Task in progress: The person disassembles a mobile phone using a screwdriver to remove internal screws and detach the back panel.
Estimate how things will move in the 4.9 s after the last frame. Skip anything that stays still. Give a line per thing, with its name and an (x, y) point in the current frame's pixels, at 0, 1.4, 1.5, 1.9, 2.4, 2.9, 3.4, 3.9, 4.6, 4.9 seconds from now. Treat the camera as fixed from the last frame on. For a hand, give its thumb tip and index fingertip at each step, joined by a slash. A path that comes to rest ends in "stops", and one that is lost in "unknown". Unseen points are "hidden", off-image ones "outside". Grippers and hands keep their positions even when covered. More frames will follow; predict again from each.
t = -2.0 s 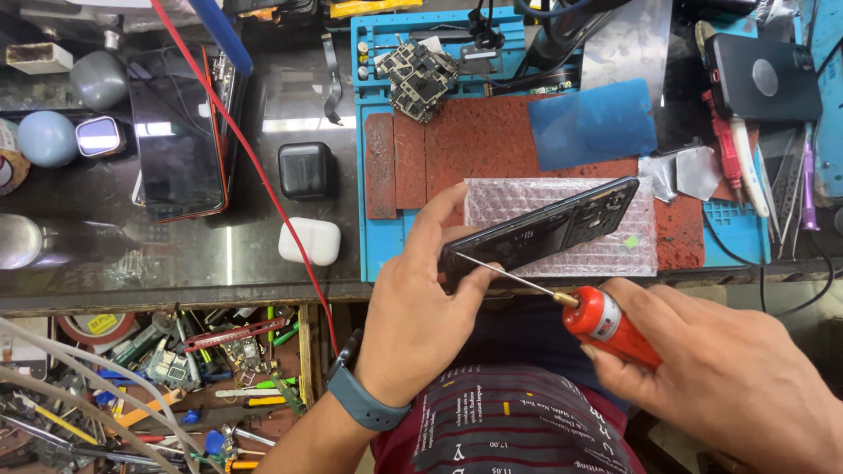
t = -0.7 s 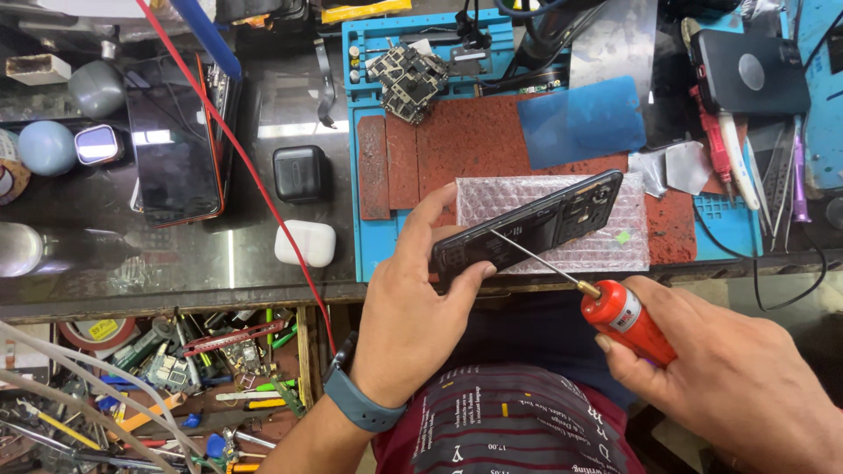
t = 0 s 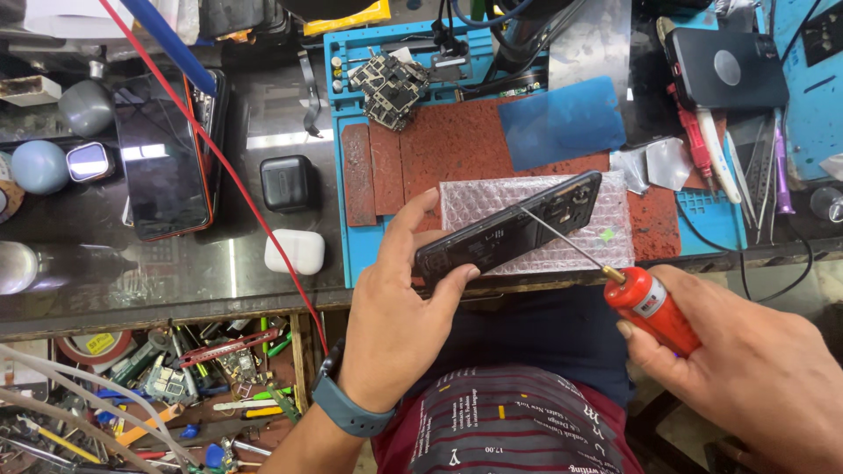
left hand: (472, 271)/(429, 192) (501, 283)/(489, 166) (501, 284)/(483, 173) (473, 298)/(439, 195) (478, 297)/(432, 199) (478, 296)/(424, 194) (478, 294)/(422, 191) (478, 292)/(422, 190) (449, 301)/(415, 218) (430, 353)/(459, 368)
right hand: (621, 332)/(647, 283) (646, 374)/(623, 348) (632, 385)/(609, 358) (585, 406)/(546, 387) (565, 415)/(536, 393) (563, 408)/(536, 390) (564, 398)/(536, 381) (548, 386)/(525, 375) (560, 389)/(523, 372) (509, 456)/(476, 404)

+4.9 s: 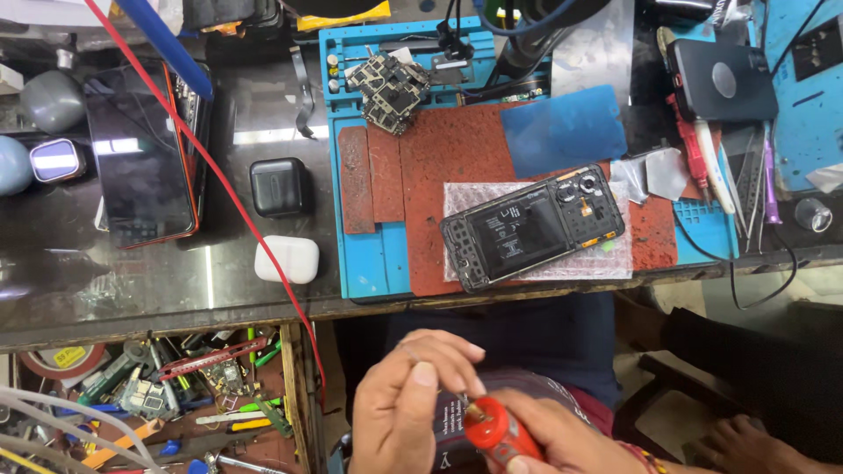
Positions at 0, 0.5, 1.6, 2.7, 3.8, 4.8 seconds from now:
left hand: (435, 362)/(465, 376) (259, 375)/(297, 361) (464, 326)/(467, 286) (544, 273)/(547, 229) (544, 273)/(547, 229) (538, 278)/(540, 217)
right hand: (513, 462)/(476, 410) (487, 472)/(456, 432) (737, 209)/(717, 190) (585, 377)/(580, 337) (581, 379)/(581, 336) (567, 391)/(564, 347)

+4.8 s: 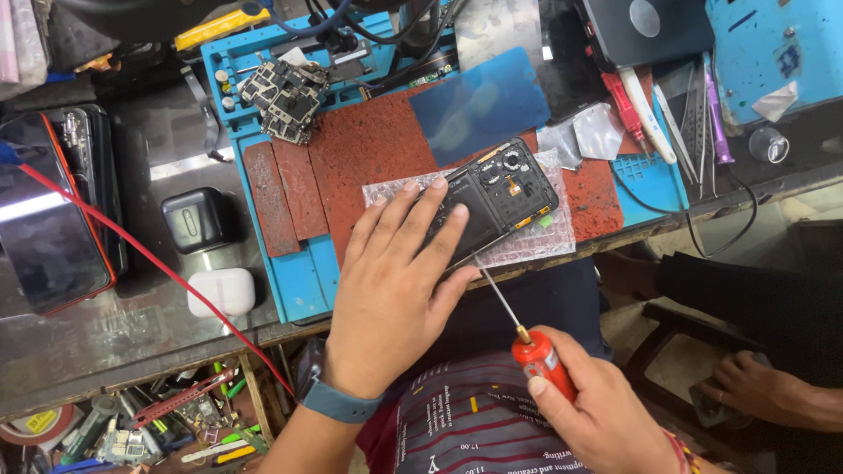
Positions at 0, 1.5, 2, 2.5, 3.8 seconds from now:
right hand: (536, 380)/(532, 331) (566, 349)/(563, 312) (569, 346)/(566, 311) (570, 345)/(566, 309) (572, 339)/(567, 305)

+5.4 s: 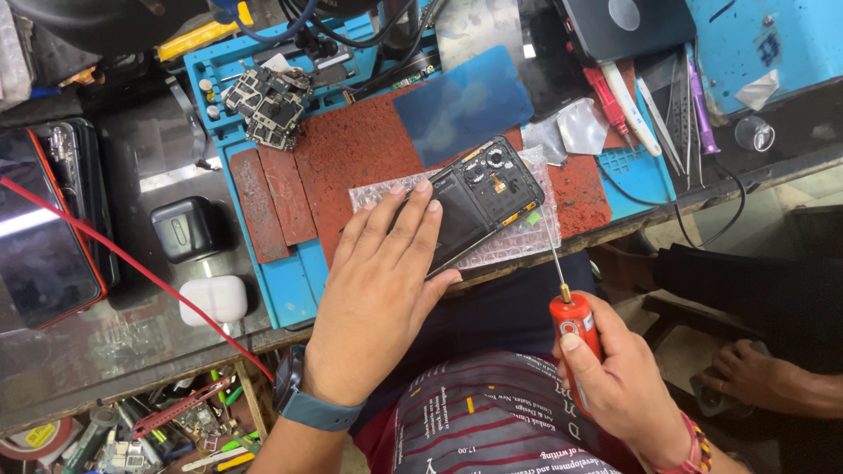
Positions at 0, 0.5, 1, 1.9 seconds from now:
left hand: (454, 278)/(433, 202) (464, 283)/(434, 204) (276, 424)/(302, 405) (423, 398)/(412, 372)
right hand: (567, 338)/(561, 303) (575, 345)/(569, 303) (515, 460)/(492, 389) outside

